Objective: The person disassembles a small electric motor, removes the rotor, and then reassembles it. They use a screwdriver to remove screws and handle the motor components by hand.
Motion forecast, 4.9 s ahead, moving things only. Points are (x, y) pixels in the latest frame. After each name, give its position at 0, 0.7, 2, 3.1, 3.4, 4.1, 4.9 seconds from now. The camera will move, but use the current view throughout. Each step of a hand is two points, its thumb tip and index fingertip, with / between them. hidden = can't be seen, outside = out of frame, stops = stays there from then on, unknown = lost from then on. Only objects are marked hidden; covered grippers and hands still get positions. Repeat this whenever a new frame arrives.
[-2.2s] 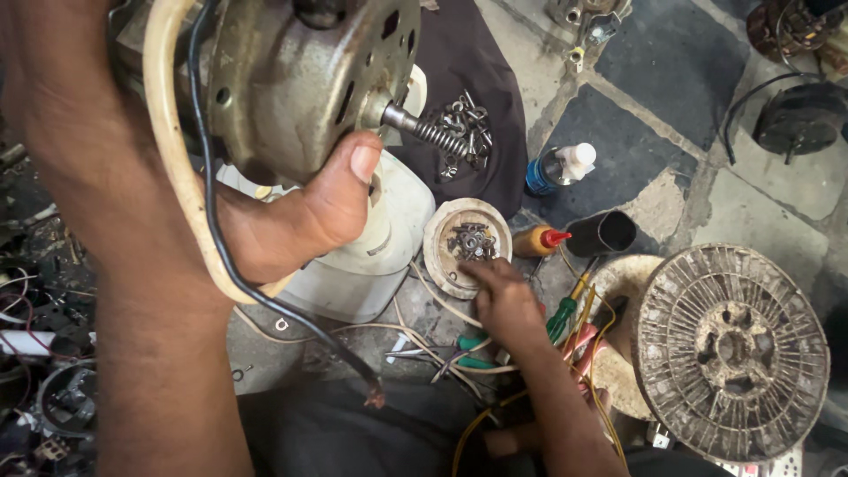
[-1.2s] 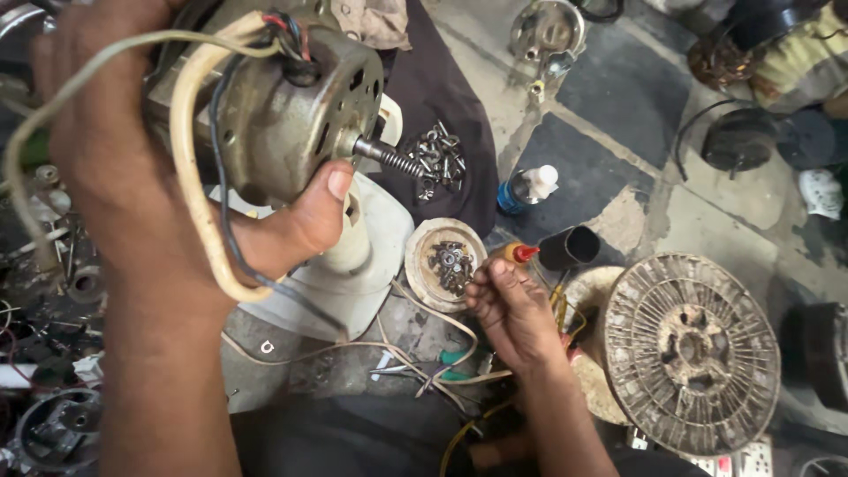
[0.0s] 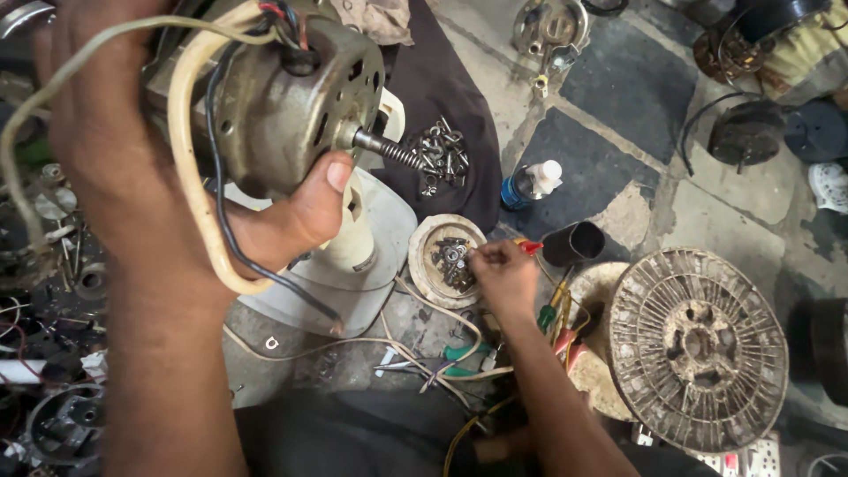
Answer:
motor stator with end cover and wires: (276, 106) (273, 105) (277, 112) (289, 109) (273, 104) (276, 111) (303, 175)
rotor with worm shaft: (382, 146) (378, 145) (380, 152) (395, 154) (382, 146) (377, 158) (415, 224)
left hand: (302, 175)/(179, 35) (294, 176)/(172, 42) (307, 195)/(182, 60) (300, 190)/(178, 46) (296, 190)/(167, 45) (297, 185)/(182, 63) (358, 208)/(207, 71)
right hand: (474, 252)/(480, 252) (435, 270)/(447, 255) (469, 261)/(470, 250) (480, 262)/(488, 259) (501, 271)/(496, 250) (533, 271)/(526, 268) outside/(758, 472)

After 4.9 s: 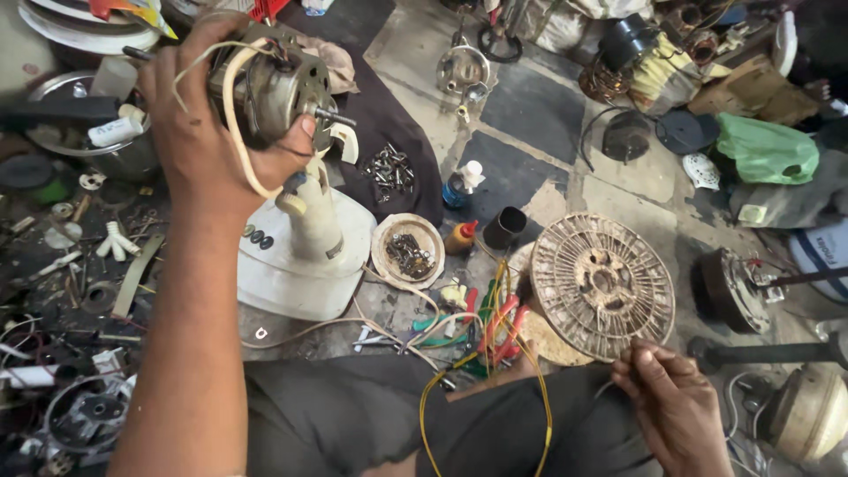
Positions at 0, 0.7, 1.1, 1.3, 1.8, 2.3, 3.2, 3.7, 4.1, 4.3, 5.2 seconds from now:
motor stator with end cover and wires: (276, 95) (293, 88) (277, 83) (268, 90) (289, 82) (325, 94) (417, 118) (380, 263) (348, 286) (337, 282) (321, 278)
rotor with worm shaft: (334, 118) (342, 109) (347, 103) (347, 109) hidden hidden (314, 111) stops
left hand: (306, 122)/(233, 39) (322, 118)/(254, 25) (330, 136)/(200, 11) (314, 159)/(198, 19) (272, 165)/(232, 30) (283, 174)/(266, 30) (262, 159)/(230, 23) (291, 254)/(352, 234) (297, 263)/(336, 246) (279, 261)/(319, 243) (275, 269)/(292, 241)
right hand: (647, 357)/(639, 347) (623, 405)/(626, 393) (581, 336)/(596, 301) (447, 230)/(476, 136) (288, 144)/(302, 33) (311, 154)/(328, 53) (399, 172)/(423, 86) (352, 289)/(417, 219) (410, 352)/(436, 279) (467, 374)/(494, 318) (530, 264)/(533, 256)

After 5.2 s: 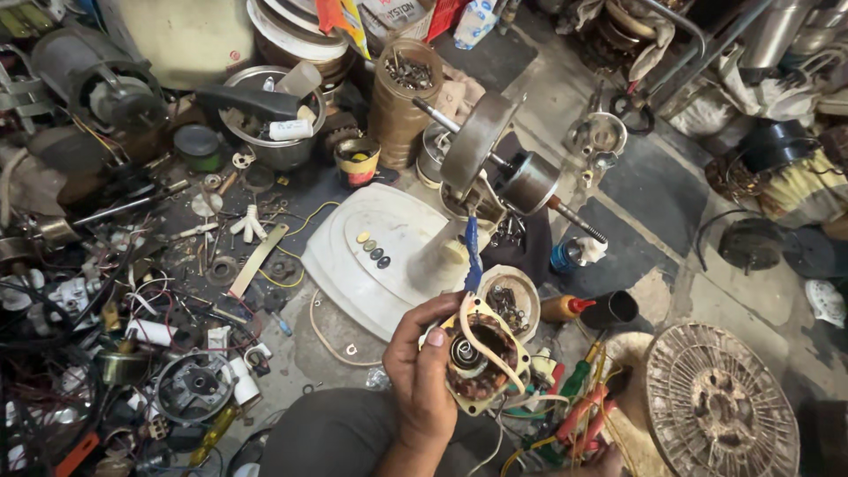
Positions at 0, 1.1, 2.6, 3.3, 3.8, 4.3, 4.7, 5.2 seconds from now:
motor stator with end cover and wires: (480, 358) (477, 365) (489, 309) (499, 312) (494, 314) (501, 317) (500, 318) (486, 324)
rotor with worm shaft: (529, 183) (533, 192) (561, 207) (549, 209) (536, 209) stops
left hand: (437, 334)/(453, 304) (431, 325)/(465, 315) (468, 253)/(495, 193) (478, 256)/(506, 192) (473, 252)/(506, 193) (477, 258)/(509, 198) (477, 258)/(511, 199) (458, 265)/(501, 243)
right hand: (667, 389)/(664, 376) (535, 198)/(537, 187) (535, 243)/(564, 181) (600, 194)/(583, 177) (633, 262)/(625, 257) (623, 267)/(619, 264) (600, 268)/(605, 251) (564, 245)/(574, 220)

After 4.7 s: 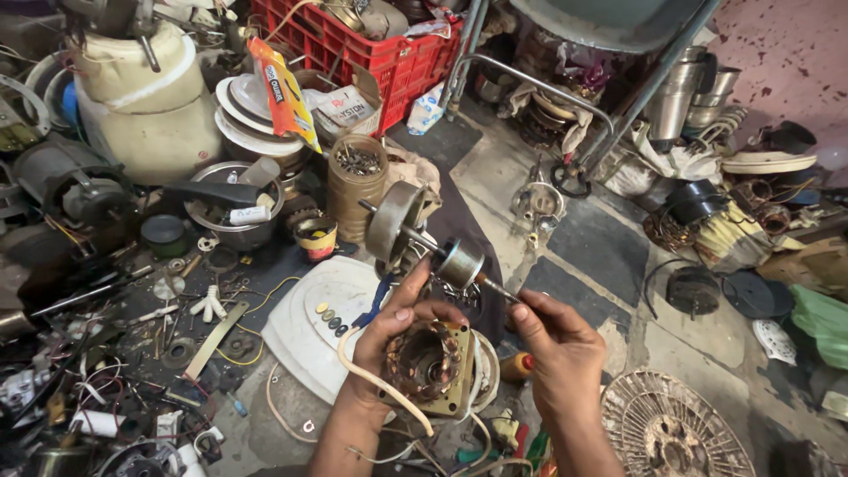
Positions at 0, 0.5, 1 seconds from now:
motor stator with end cover and wires: (428, 364) (416, 371) (399, 344)
left hand: (400, 311)/(433, 258) (386, 319)/(426, 296) (359, 308)/(361, 269)
right hand: (520, 312)/(524, 296) (484, 294)/(492, 271) (452, 286)/(473, 237)

